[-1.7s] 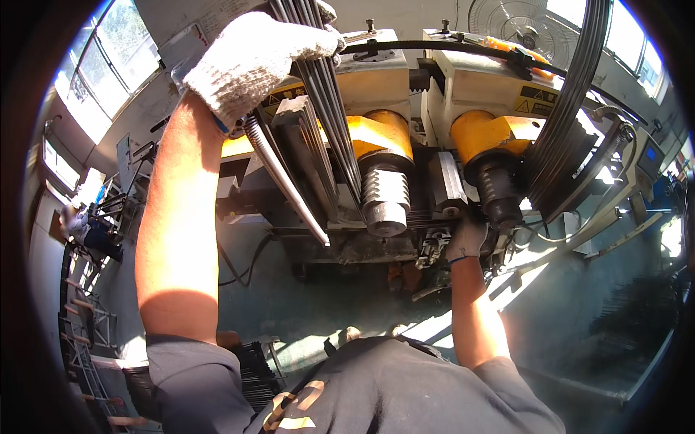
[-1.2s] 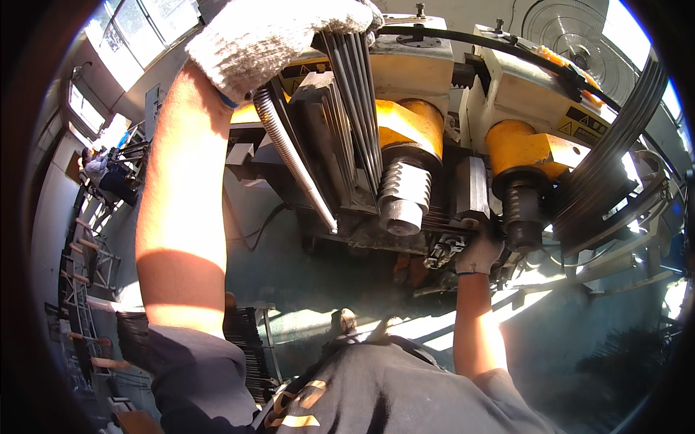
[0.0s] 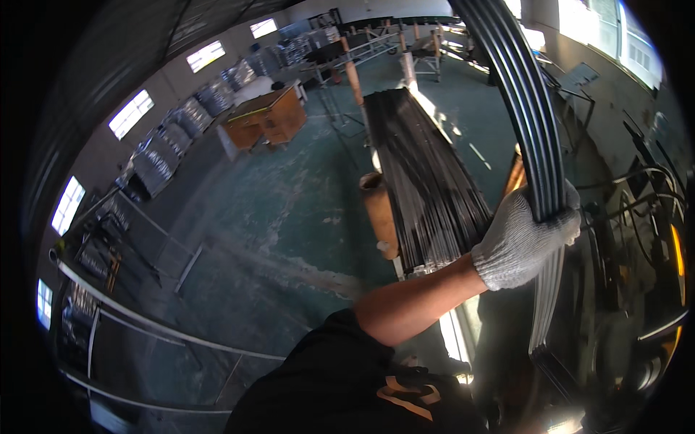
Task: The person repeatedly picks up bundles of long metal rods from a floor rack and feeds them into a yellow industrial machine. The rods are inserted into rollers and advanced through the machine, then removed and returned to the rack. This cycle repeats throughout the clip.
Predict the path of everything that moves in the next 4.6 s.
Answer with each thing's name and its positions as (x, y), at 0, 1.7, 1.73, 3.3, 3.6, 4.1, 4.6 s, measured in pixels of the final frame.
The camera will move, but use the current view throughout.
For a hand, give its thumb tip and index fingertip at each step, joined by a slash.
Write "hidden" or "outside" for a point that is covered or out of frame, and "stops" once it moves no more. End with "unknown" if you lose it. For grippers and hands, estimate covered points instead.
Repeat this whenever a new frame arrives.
bundle of dark metal rods: hidden hidden hidden hidden (449, 254) (460, 267) (572, 319)
left hand: (580, 228)/(582, 205) (261, 350)/(262, 352) (258, 334)/(260, 336) (343, 200)/(346, 203) (396, 259)/(396, 264) (465, 231)/(465, 237) (582, 217)/(584, 218)
right hand: (611, 345)/(609, 340) (391, 287)/(407, 276) (406, 285)/(425, 273) (450, 239)/(457, 253) (459, 377)/(465, 385) (454, 419)/(461, 421) outside

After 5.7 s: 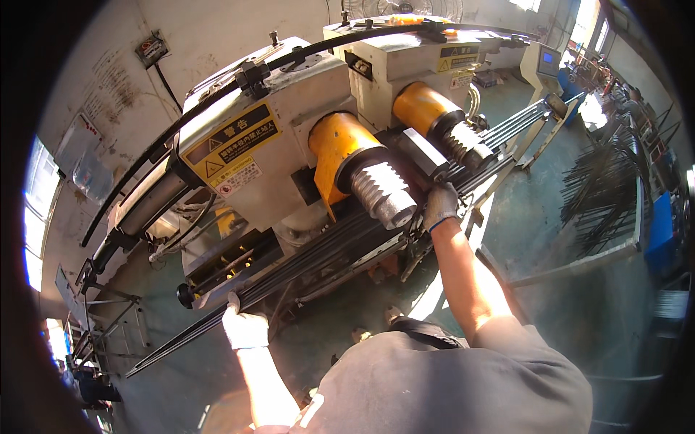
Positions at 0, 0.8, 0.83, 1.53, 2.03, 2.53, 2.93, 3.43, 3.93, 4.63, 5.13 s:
bundle of dark metal rods: (353, 233) (346, 249) (347, 247) (340, 250) (336, 249) (266, 285) (265, 283) (290, 273) (339, 259) (377, 275) (377, 275)
left hand: (223, 297)/(232, 288) (212, 304)/(219, 291) (214, 301)/(223, 289) (210, 308)/(216, 294) (249, 292)/(256, 295) (149, 357)/(152, 346) (139, 360)/(143, 352) (138, 358)/(143, 348) (143, 372)/(148, 358) (265, 335)/(271, 325) (234, 323)/(252, 311)
right hand: (435, 193)/(443, 190) (447, 192)/(437, 195) (449, 196)/(439, 198) (442, 242)/(440, 237) (415, 266)/(412, 267) (409, 279)/(411, 283) (442, 269)/(431, 268) (433, 285)/(434, 292) (417, 290)/(418, 297) (428, 265)/(430, 267) (441, 225)/(438, 222)

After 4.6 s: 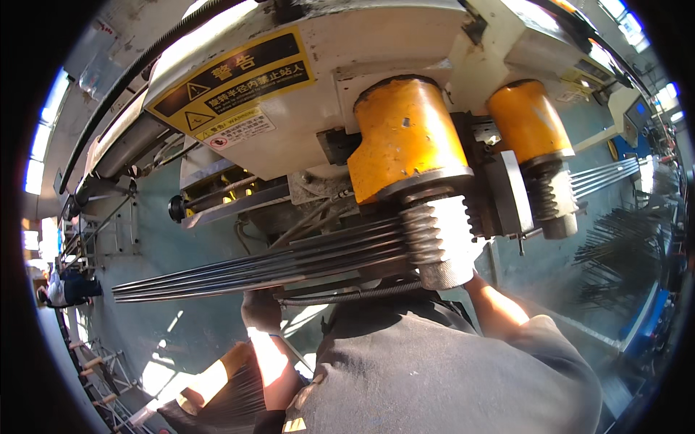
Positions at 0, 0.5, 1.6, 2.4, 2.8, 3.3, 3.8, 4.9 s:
bundle of dark metal rods: (386, 244) (386, 244) (425, 184) (438, 187) (434, 189) (432, 188) (431, 189) (422, 193)
left hand: (249, 290)/(257, 278) (216, 285)/(238, 274) (68, 262)/(73, 234) unknown
right hand: (442, 256)/(442, 258) (481, 250)/(477, 239) (511, 184)/(496, 186) (496, 180)/(498, 165) (502, 181)/(497, 168) (502, 180)/(498, 171) (504, 178)/(499, 171) (486, 187)/(474, 184)

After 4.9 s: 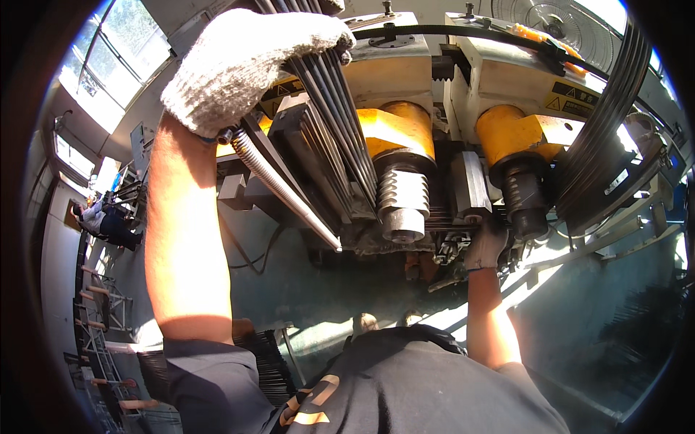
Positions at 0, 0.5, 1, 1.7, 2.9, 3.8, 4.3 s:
bundle of dark metal rods: (440, 222) (442, 223) (394, 251) outside hidden hidden hidden
left hand: (320, 30)/(338, 29) (337, 29)/(341, 29) (245, 136)/(254, 115) unknown
right hand: (485, 212)/(474, 208) (483, 216)/(469, 211) (477, 232)/(478, 217) outside/(258, 427) outside (293, 420)/(290, 413) (286, 417)/(288, 410)

